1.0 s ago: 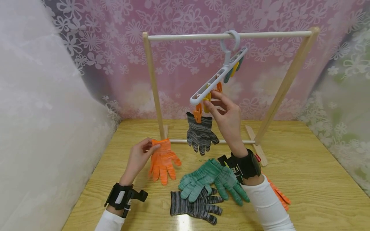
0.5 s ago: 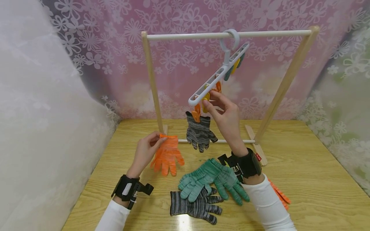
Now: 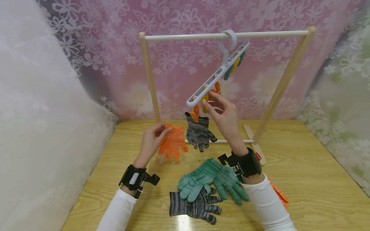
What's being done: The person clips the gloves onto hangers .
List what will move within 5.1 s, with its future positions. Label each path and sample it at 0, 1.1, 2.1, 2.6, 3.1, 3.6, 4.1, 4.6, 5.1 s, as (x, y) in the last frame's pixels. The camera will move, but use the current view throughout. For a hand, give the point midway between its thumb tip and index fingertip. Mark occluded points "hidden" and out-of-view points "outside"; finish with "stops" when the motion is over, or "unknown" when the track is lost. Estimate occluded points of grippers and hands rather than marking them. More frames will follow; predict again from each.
orange knit glove: (173, 142) (185, 123) (204, 126) (207, 123) (208, 121) (209, 122) (208, 123) (209, 121) (207, 118)
left hand: (175, 129) (190, 110) (198, 110) (199, 106) (200, 105) (200, 104) (198, 104) (197, 109) (195, 116)
right hand: (208, 98) (208, 97) (209, 94) (210, 95) (210, 95) (210, 96) (209, 98) (211, 98) (225, 91)

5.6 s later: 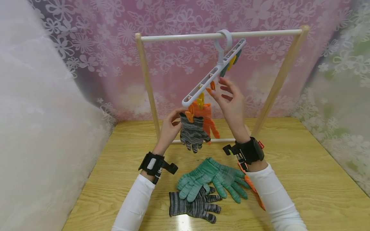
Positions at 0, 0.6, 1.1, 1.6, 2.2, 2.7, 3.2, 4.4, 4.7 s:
orange knit glove: (205, 118) (201, 118) (200, 118) (203, 119) (207, 120) (208, 120) (209, 120) (214, 120) (216, 121)
gray striped knit glove: (193, 132) (189, 128) (188, 130) (191, 130) (195, 132) (196, 132) (197, 133) (202, 134) (204, 135)
green knit glove: (197, 179) (197, 179) (197, 179) (197, 179) (198, 173) (190, 168) (181, 163) stops
green knit glove: (228, 180) (228, 180) (228, 180) (228, 180) (224, 177) (213, 167) (202, 160) stops
gray striped knit glove: (195, 205) (195, 205) (195, 205) (195, 205) (194, 203) (188, 196) (181, 191) stops
left hand: (188, 115) (182, 117) (181, 131) (196, 162) (202, 187) (196, 180) (187, 176) (185, 149) (184, 153)
right hand: (218, 85) (210, 85) (209, 85) (209, 85) (212, 86) (212, 87) (213, 87) (216, 87) (217, 87)

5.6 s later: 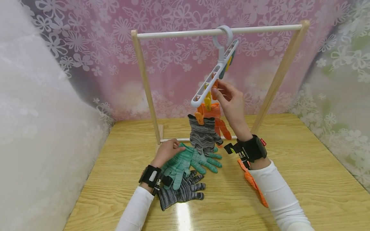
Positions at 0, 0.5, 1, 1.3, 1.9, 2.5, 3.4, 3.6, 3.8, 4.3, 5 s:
green knit glove: (179, 164) (177, 159) (177, 154) (179, 149) (178, 143) (180, 132) (183, 123) (186, 123) (189, 121) (215, 105) (219, 108)
left hand: (185, 148) (185, 142) (185, 138) (184, 133) (179, 128) (182, 118) (194, 104) (197, 102) (199, 101) (202, 101) (205, 103)

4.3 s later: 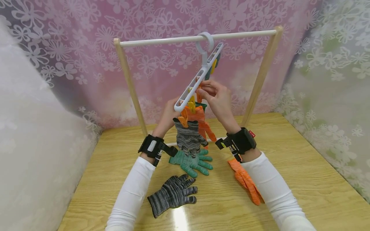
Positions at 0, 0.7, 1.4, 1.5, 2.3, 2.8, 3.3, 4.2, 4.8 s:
orange knit glove: (199, 121) (200, 121) (201, 122) (201, 121) (201, 121) (199, 121) (193, 121) (189, 120) (189, 120)
gray striped knit glove: (188, 136) (189, 137) (190, 137) (190, 137) (190, 137) (189, 135) (181, 133) (177, 131) (177, 131)
left hand: (189, 104) (192, 106) (192, 98) (191, 97) (192, 99) (192, 98) (184, 105) (170, 108) (166, 111)
right hand: (200, 88) (201, 87) (201, 87) (201, 87) (201, 87) (201, 88) (202, 94) (204, 98) (205, 100)

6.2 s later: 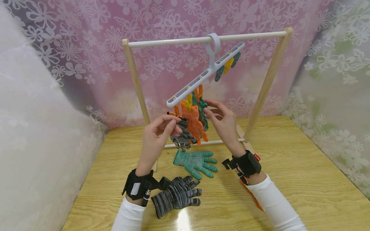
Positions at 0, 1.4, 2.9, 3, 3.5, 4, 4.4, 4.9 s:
orange knit glove: (194, 121) (181, 105) (181, 113) (181, 113) (175, 113) (179, 103) (177, 110) (179, 108)
gray striped knit glove: (183, 134) (168, 115) (169, 122) (169, 122) (162, 123) (171, 98) (170, 104) (175, 99)
green knit glove: (202, 112) (195, 98) (195, 102) (195, 102) (190, 103) (192, 99) (191, 104) (189, 105)
left hand: (180, 121) (208, 109) (232, 80) (233, 81) (231, 82) (234, 88) (238, 89) (234, 90)
right hand: (208, 106) (201, 110) (207, 123) (207, 123) (213, 125) (220, 127) (223, 129) (240, 145)

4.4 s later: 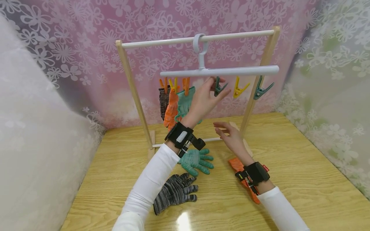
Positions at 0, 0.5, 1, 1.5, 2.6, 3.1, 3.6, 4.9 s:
orange knit glove: (172, 108) (173, 107) (174, 104) (173, 100) (174, 94) (174, 92) (174, 92) (176, 89)
gray striped knit glove: (164, 103) (168, 98) (170, 94) (170, 89) (173, 80) stops
green knit glove: (186, 103) (183, 104) (181, 104) (181, 98) (183, 90) (183, 89) (183, 88) (189, 92)
orange knit glove: (245, 179) (245, 179) (248, 179) (234, 175) (228, 173) (228, 173) (228, 166) (209, 127)
left hand: (229, 87) (225, 88) (220, 88) (216, 90) (209, 90) stops
right hand: (218, 126) (234, 142) (239, 166) (229, 162) (225, 155) (229, 158) (229, 148) (217, 114)

